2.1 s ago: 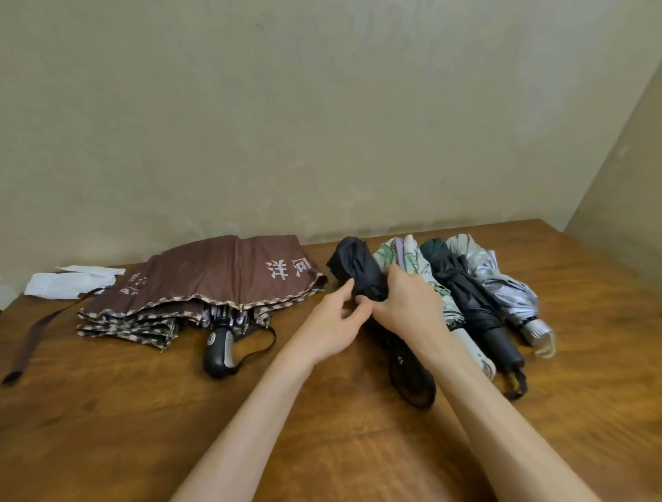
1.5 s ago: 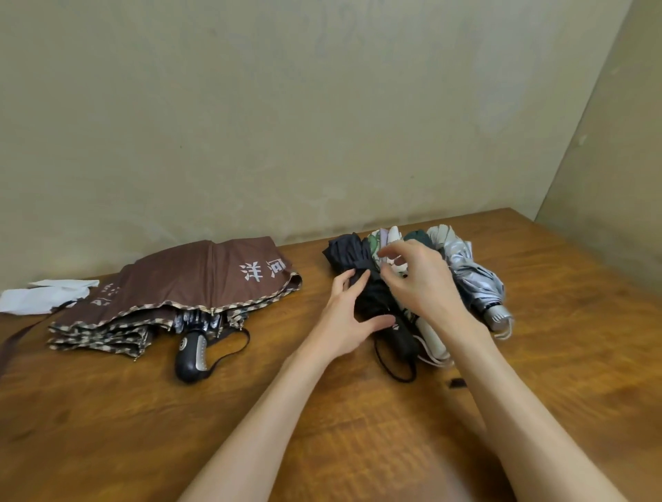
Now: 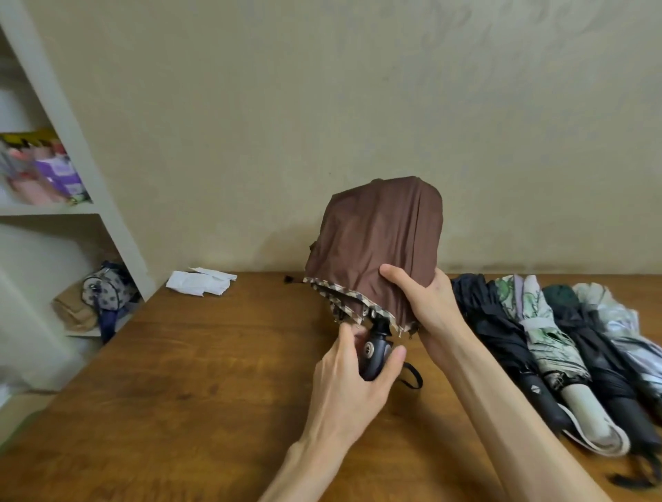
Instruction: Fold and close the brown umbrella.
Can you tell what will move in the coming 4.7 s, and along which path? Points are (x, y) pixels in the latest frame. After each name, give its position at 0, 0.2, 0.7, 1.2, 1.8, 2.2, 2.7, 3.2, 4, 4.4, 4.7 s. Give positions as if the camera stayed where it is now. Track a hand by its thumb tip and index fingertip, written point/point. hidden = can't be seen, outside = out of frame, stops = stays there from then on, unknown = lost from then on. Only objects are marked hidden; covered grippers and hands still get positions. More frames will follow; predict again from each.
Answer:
brown umbrella with plaid trim: (378, 259) (373, 260) (377, 264) (378, 259) (395, 274) (394, 276) (347, 279) (357, 272) (368, 255) (343, 259) (343, 266)
left hand: (401, 347)/(371, 337) (366, 319)/(322, 310) (385, 277)/(345, 255) (404, 313)/(371, 262) (372, 289)/(349, 305) (417, 317)/(408, 350) (394, 330)/(352, 331) (418, 350)/(355, 310) (374, 306)/(378, 329) (340, 306)/(357, 346) (343, 309)/(350, 347)
right hand: (382, 267)/(396, 256) (380, 273)/(399, 259) (398, 282)/(390, 272) (372, 267)/(381, 262) (408, 266)/(408, 261) (410, 263)/(402, 267) (405, 257)/(427, 232) (371, 284)/(403, 242) (364, 270)/(398, 240) (367, 237)/(398, 192) (344, 237)/(357, 225)

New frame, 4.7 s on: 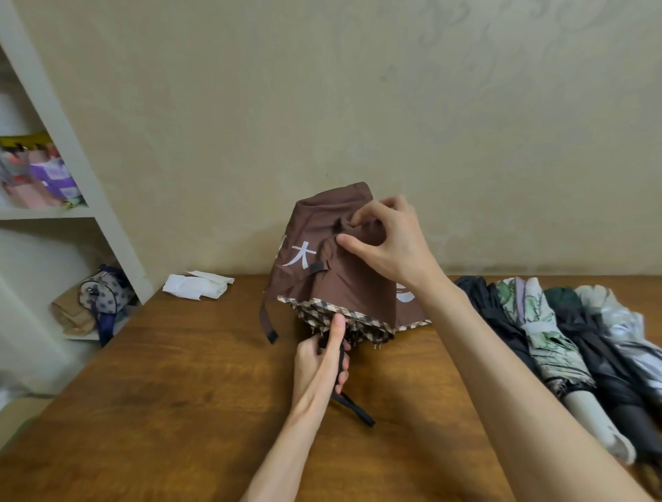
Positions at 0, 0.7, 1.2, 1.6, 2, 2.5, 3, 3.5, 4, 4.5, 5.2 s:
brown umbrella with plaid trim: (339, 269) (337, 265) (332, 262) (325, 261) (334, 260) (356, 264) (352, 264) (324, 265) (312, 268) (325, 269) (327, 271)
left hand: (339, 314)/(347, 352) (316, 311)/(345, 346) (314, 307)/(339, 340) (306, 305)/(324, 336) (309, 305)/(335, 339) (350, 316)/(370, 357) (355, 314)/(352, 332) (337, 313)/(343, 337) (311, 309)/(310, 335) (320, 312)/(317, 343) (320, 311)/(317, 342)
right hand: (340, 240)/(354, 228) (397, 232)/(394, 225) (434, 245)/(422, 238) (409, 258)/(420, 265) (385, 262)/(429, 244) (340, 281)/(380, 258) (339, 281)/(384, 247) (338, 277)/(363, 238) (401, 255)/(397, 252) (427, 234)/(434, 220) (432, 238)/(423, 247)

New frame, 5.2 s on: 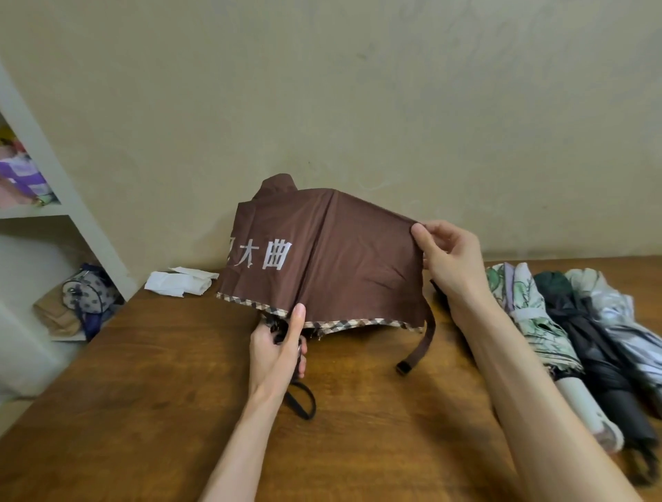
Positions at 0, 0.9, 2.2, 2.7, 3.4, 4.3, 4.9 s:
brown umbrella with plaid trim: (308, 264) (316, 272) (308, 265) (316, 262) (312, 262) (302, 259) (289, 252)
left hand: (302, 306)/(301, 337) (349, 338)/(311, 314) (303, 307)/(312, 335) (312, 314)/(309, 326) (293, 300)/(304, 329) (290, 302)/(288, 330) (286, 301)/(280, 325)
right hand: (416, 226)/(407, 235) (342, 209)/(336, 214) (347, 253)/(349, 241) (388, 253)/(398, 251) (382, 246)/(388, 231) (398, 237)/(418, 247) (388, 239)/(393, 251)

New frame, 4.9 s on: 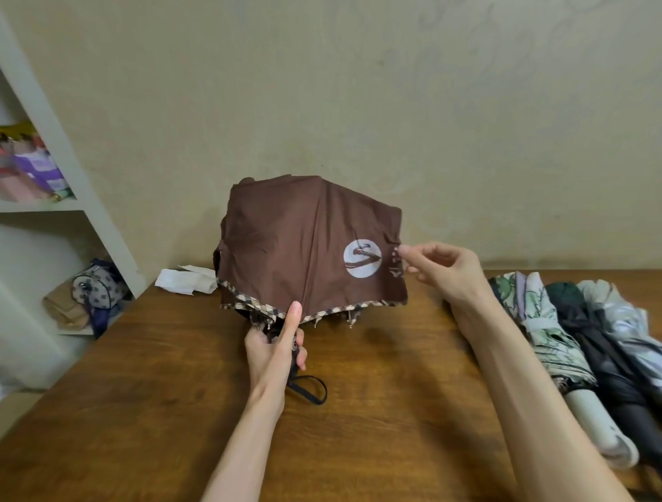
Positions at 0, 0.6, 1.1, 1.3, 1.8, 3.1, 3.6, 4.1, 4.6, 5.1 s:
brown umbrella with plaid trim: (303, 255) (314, 260) (353, 265) (358, 258) (344, 255) (334, 269) (335, 271) (333, 267) (318, 266) (342, 266)
left hand: (298, 303)/(291, 327) (316, 309)/(309, 338) (367, 323)/(359, 356) (369, 320)/(357, 338) (353, 310)/(321, 274) (334, 305)/(334, 338) (322, 311)/(327, 330) (338, 316)/(335, 333) (335, 313)/(331, 344) (358, 322)/(346, 345)
right hand: (402, 244)/(406, 257) (373, 259)/(386, 251) (349, 268)/(369, 254) (355, 263)/(376, 248) (340, 273)/(358, 253) (372, 249)/(385, 231) (397, 242)/(396, 222) (298, 300)/(379, 214) (337, 264)/(378, 204) (325, 283)/(393, 227)

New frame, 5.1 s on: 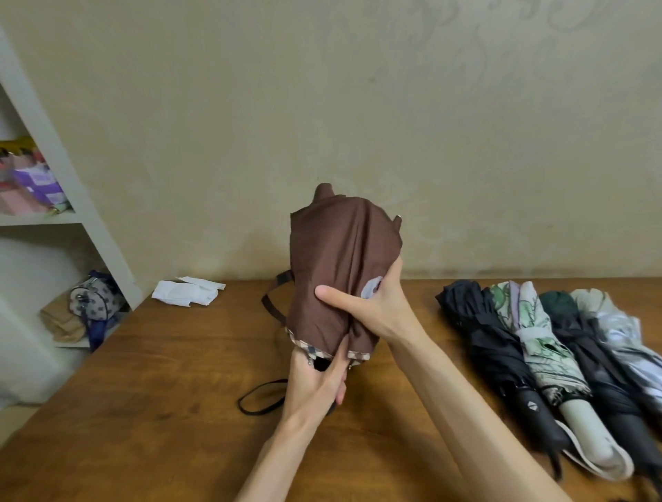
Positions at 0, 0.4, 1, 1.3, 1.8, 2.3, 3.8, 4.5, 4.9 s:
brown umbrella with plaid trim: (337, 277) (353, 267) (329, 274) (337, 282) (331, 280) (320, 280) stops
left hand: (353, 333)/(342, 356) (372, 334)/(301, 301) (338, 323)/(313, 303) (341, 323)/(315, 309) (327, 319)/(308, 304) (317, 319)/(294, 302) (320, 326)/(276, 299) stops
right hand: (319, 295)/(387, 238) (349, 273)/(400, 226) (334, 269)/(361, 234) (382, 261)/(395, 220) (420, 253)/(425, 253) (412, 258)/(416, 261) (428, 249)/(420, 260) (410, 258)/(413, 263) (417, 256)/(419, 256)

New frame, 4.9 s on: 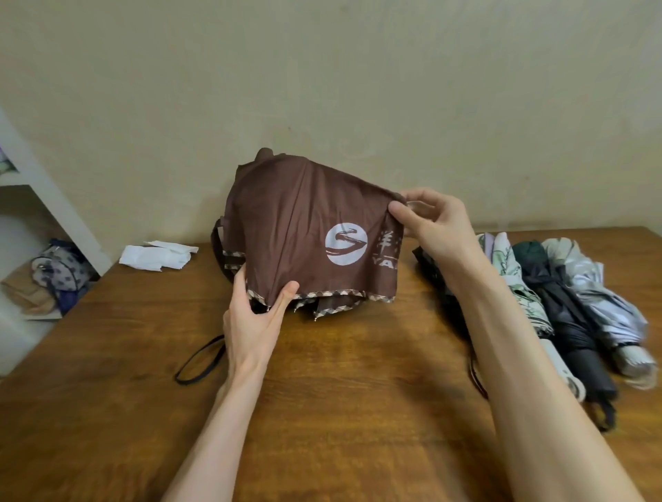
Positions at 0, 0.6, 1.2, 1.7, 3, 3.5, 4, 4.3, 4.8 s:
brown umbrella with plaid trim: (295, 236) (333, 256) (334, 259) (339, 258) (305, 240) (296, 232) (295, 232) (306, 243) (310, 242)
left hand: (296, 279)/(252, 256) (336, 307)/(305, 285) (317, 288)/(308, 285) (321, 292)/(271, 244) (277, 271)/(251, 247) (269, 272)/(244, 249) (314, 292)/(260, 248) (320, 288)/(297, 266) (308, 286)/(301, 293)
right hand: (392, 208)/(394, 207) (302, 190)/(300, 163) (322, 182)/(328, 174) (323, 189)/(327, 179) (386, 219)/(404, 222) (386, 218)/(383, 216) (353, 212)/(343, 195) (308, 202)/(299, 189) (304, 176)/(313, 167)

